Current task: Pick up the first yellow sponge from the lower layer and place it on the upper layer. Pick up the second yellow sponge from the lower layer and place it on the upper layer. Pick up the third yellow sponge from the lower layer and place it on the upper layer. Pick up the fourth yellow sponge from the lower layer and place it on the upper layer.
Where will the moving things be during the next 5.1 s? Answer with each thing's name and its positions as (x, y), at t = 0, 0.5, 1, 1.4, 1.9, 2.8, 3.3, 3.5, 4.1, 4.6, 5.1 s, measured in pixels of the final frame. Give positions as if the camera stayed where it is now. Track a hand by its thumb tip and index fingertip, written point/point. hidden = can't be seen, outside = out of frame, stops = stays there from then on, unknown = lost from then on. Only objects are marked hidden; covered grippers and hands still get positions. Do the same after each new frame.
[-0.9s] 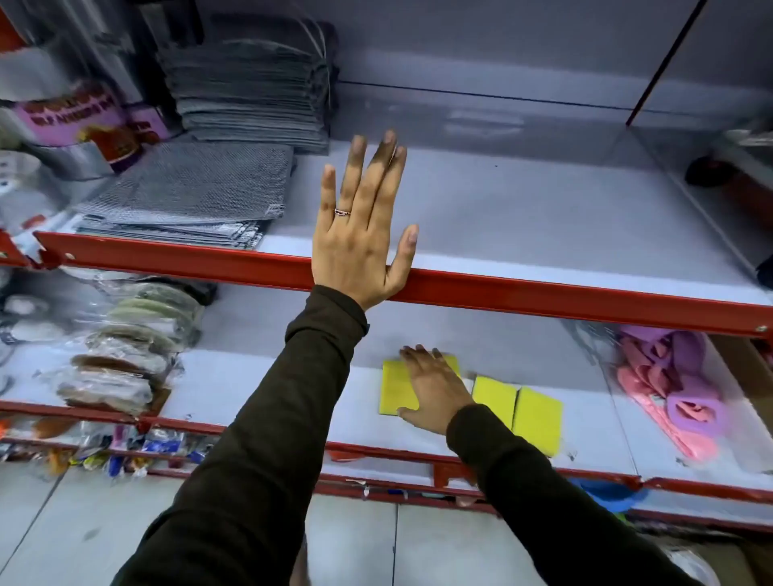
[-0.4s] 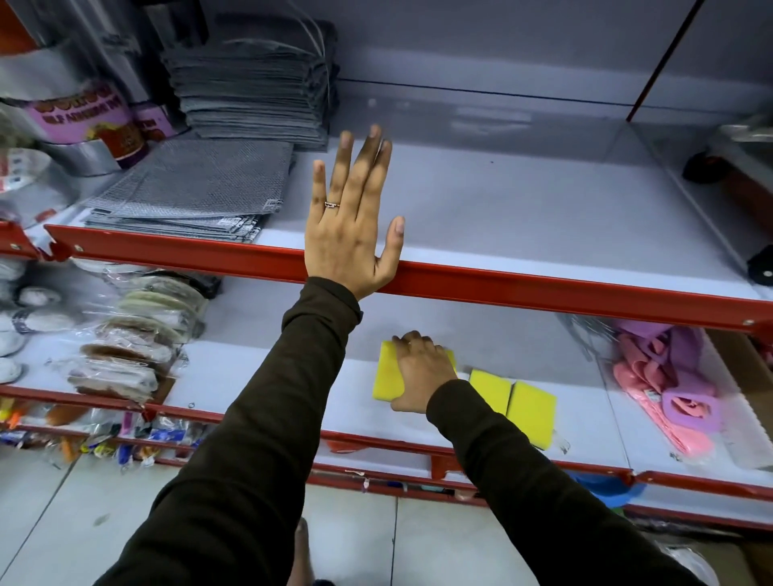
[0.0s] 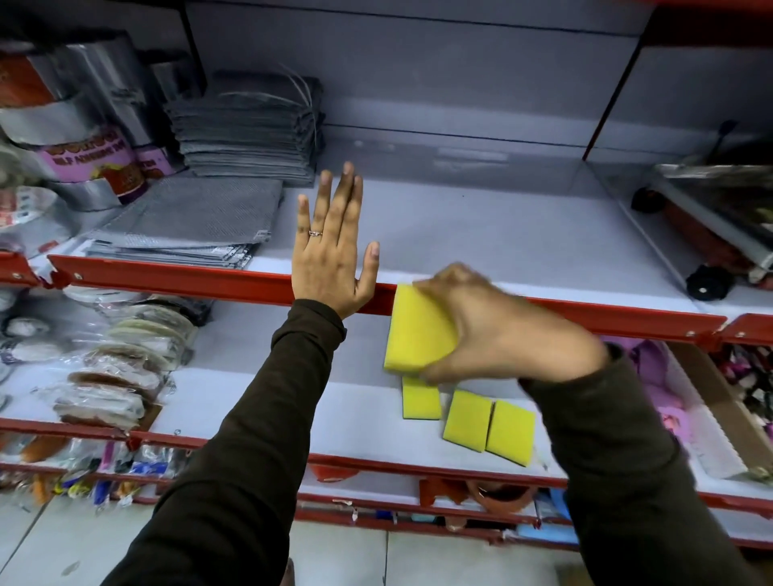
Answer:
yellow sponge: (422, 329) (418, 258) stops
yellow sponge: (422, 396) (422, 396) (422, 396) (417, 400) (492, 246) (488, 264) stops
yellow sponge: (467, 419) (467, 419) (467, 419) (467, 419) (467, 419) (467, 419) (487, 355) (550, 270) stops
yellow sponge: (511, 433) (511, 433) (511, 433) (511, 433) (511, 433) (511, 433) (511, 433) (511, 433) (511, 433) (508, 424) (626, 260)
right hand: (424, 372)/(415, 299) (414, 267)/(406, 211) (425, 410)/(422, 354) (412, 428)/(415, 381) (493, 277)/(494, 229) (474, 449)/(478, 385) (500, 406)/(486, 329) (554, 309)/(544, 249) (519, 395)/(503, 350) (500, 455)/(506, 392) (609, 307)/(620, 236)

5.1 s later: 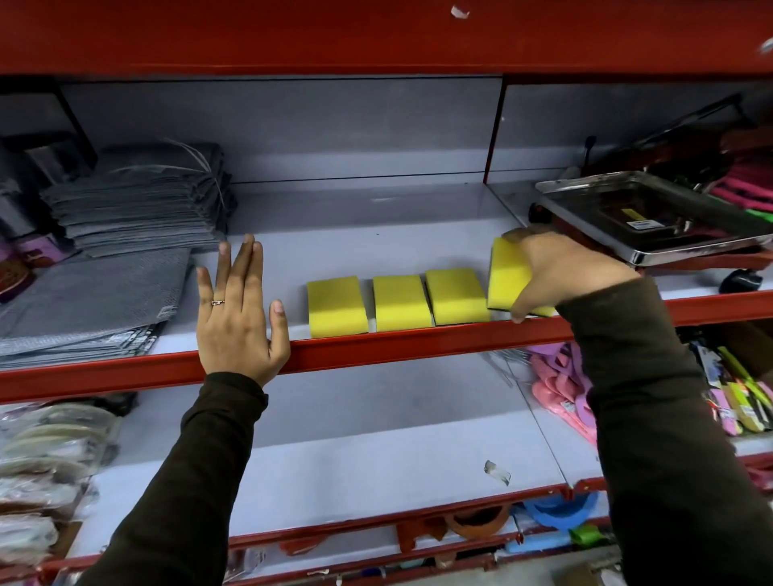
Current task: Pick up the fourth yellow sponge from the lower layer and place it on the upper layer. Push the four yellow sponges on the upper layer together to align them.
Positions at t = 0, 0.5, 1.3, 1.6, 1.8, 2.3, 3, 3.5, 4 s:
yellow sponge: (457, 296) (457, 296) (457, 296) (457, 296) (459, 296) (456, 297) (441, 303) stops
yellow sponge: (519, 277) (519, 291) (520, 294) (520, 294) (520, 294) (526, 296) (500, 299) (503, 303) (508, 307)
left hand: (272, 300)/(245, 242) (279, 302)/(254, 246) (326, 332)/(336, 327) (330, 336)/(340, 324) (338, 328)/(347, 308) (472, 324)/(460, 306) (460, 327)/(447, 318) (374, 325)/(364, 307) (380, 336)/(367, 314)
right hand: (513, 323)/(512, 254) (493, 300)/(486, 224) (404, 350)/(386, 316) (389, 358)/(378, 318) (433, 334)/(421, 288) (520, 333)/(504, 302) (495, 336)/(477, 309) (474, 338)/(459, 306) (470, 346)/(463, 311)

